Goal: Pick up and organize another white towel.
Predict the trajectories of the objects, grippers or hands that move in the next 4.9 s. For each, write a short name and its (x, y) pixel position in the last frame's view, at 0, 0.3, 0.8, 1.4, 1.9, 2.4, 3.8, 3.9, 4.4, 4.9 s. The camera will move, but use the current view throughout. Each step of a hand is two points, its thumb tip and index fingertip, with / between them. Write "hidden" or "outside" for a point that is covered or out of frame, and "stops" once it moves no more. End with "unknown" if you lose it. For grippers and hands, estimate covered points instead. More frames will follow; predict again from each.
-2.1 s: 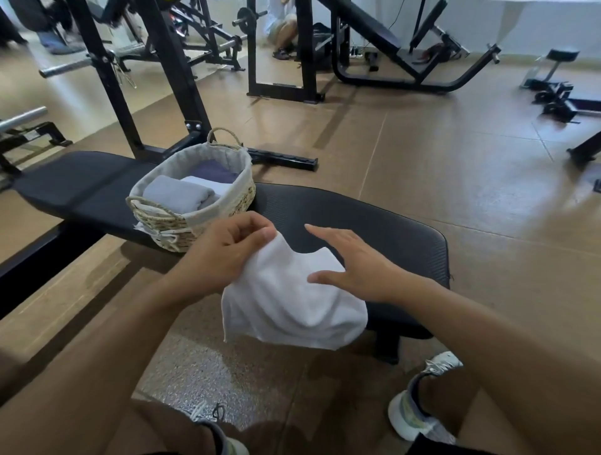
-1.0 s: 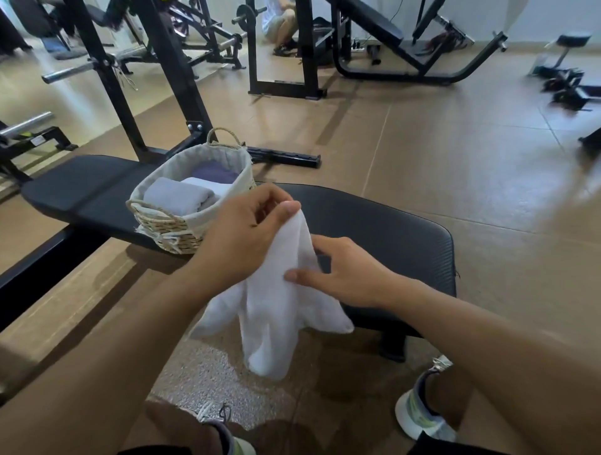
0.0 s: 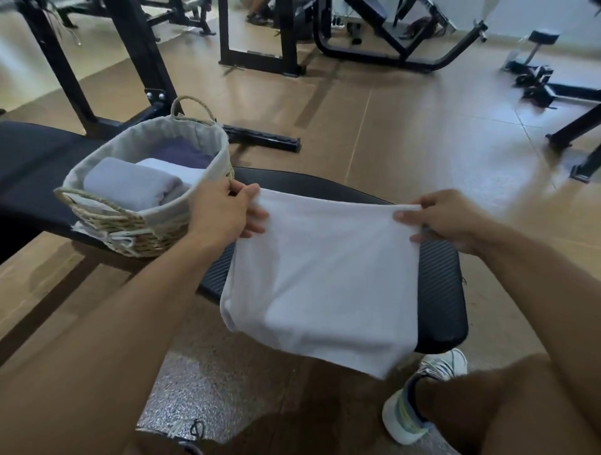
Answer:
white towel: (324, 277) (331, 258) (325, 266) (327, 259) (320, 263) (320, 265) (319, 263) (317, 261) (310, 257) (310, 260)
left hand: (255, 183)/(251, 196) (270, 202)/(268, 180) (268, 254)/(253, 260) (262, 304)/(248, 315) (237, 309)/(230, 310) (239, 266)/(248, 246) (430, 350)/(402, 310) (423, 343)/(406, 303) (361, 270)/(360, 276) (357, 306)/(360, 306)
right hand: (394, 216)/(400, 216) (391, 186)/(392, 177) (343, 237)/(336, 217) (327, 334)/(317, 324) (375, 326)/(357, 328) (377, 361)/(373, 351) (383, 262)/(387, 269) (383, 261)/(390, 265) (401, 239)/(378, 212) (396, 236)/(375, 234)

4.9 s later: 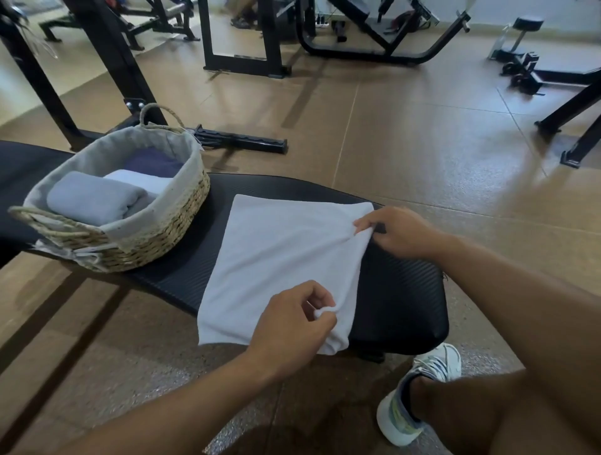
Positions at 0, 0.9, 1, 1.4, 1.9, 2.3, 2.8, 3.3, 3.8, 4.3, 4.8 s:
white towel: (285, 265) (293, 264) (290, 262) (298, 264) (306, 263) (303, 266) (308, 267) (288, 285) (300, 273) (302, 263) (305, 265)
left hand: (331, 310)/(333, 310) (206, 279)/(214, 271) (199, 291)/(208, 281) (212, 298)/(201, 294) (201, 292)/(198, 291) (278, 356)/(262, 323) (277, 339)/(273, 336) (200, 347)/(192, 337) (200, 243)/(210, 242) (228, 244)/(210, 237) (241, 229)/(235, 235)
right hand: (374, 235)/(353, 234) (359, 266)/(375, 273) (363, 263)/(375, 262) (366, 258)/(378, 255) (372, 258)/(386, 258) (372, 256)/(387, 258) (384, 261)/(380, 257) (394, 300)/(403, 289) (350, 226)/(355, 228) (342, 225)/(354, 221) (349, 240)/(355, 241)

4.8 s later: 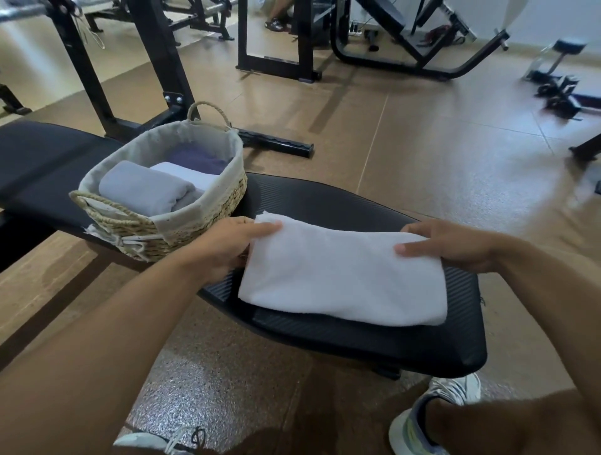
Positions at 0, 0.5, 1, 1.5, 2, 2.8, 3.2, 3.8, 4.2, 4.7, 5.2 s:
white towel: (343, 275) (359, 197) (352, 270) (354, 270) (355, 271) (356, 271) (355, 270) (360, 272) (362, 271) (359, 273) (366, 293)
left hand: (282, 232)/(274, 238) (284, 213)/(281, 204) (281, 293)/(277, 286) (287, 307)/(279, 294) (290, 307)/(284, 295) (265, 288)/(278, 288) (268, 278)/(280, 278) (299, 272)/(303, 256) (327, 266)/(319, 230) (336, 287)/(312, 236) (355, 288)/(346, 247)
right hand: (392, 254)/(393, 255) (430, 223)/(448, 215) (423, 315)/(422, 293) (431, 312)/(428, 293) (437, 312)/(441, 303) (441, 307)/(446, 307) (450, 286)/(449, 287) (428, 265)/(445, 281) (420, 238)/(433, 254) (406, 253)/(422, 260) (423, 229)/(427, 249)

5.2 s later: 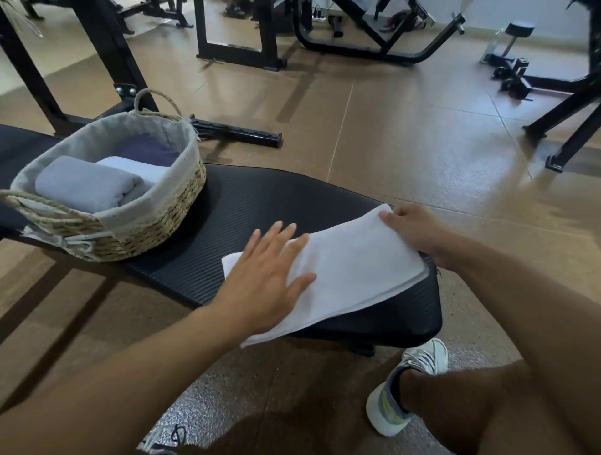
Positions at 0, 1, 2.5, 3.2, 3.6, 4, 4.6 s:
white towel: (329, 274) (275, 294) (279, 288) (290, 271) (279, 254) (284, 274) (287, 285)
left hand: (314, 269)/(306, 231) (220, 248)/(229, 253) (237, 236)/(242, 239) (258, 277)/(250, 260) (247, 262)/(237, 245) (260, 259)/(250, 257) (271, 297)/(266, 270)
right hand: (380, 209)/(385, 227) (241, 260)/(250, 249) (288, 261)/(312, 245) (304, 266)/(286, 227) (302, 241)/(290, 226) (296, 273)/(300, 266) (303, 309)/(295, 270)

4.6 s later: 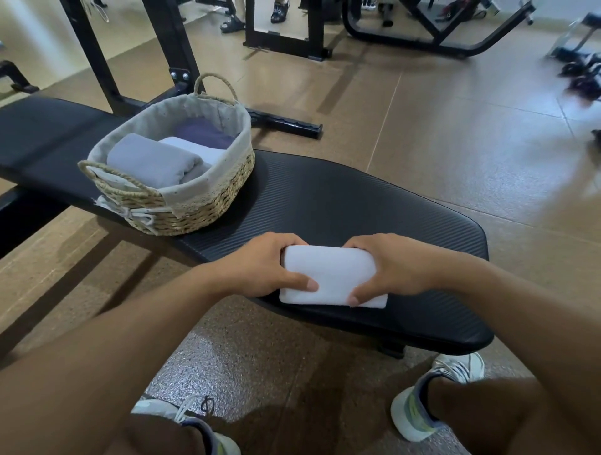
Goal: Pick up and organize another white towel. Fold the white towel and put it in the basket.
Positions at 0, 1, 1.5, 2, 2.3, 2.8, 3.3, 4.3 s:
white towel: (332, 276) (324, 261) (284, 226) (216, 170) (179, 101) (174, 128) (180, 137) (182, 129)
left hand: (316, 286)/(311, 258) (329, 222)/(311, 218) (256, 165)/(260, 190) (151, 128)/(158, 126) (194, 180)/(190, 179) (200, 190)/(190, 177) (209, 196)/(187, 168) (222, 197)/(168, 149)
right hand: (348, 302)/(340, 262) (324, 246)/(324, 199) (297, 229)/(295, 188) (237, 165)/(235, 143) (194, 89)/(198, 96) (179, 95)/(186, 108) (176, 152)/(181, 122) (207, 133)/(215, 109)

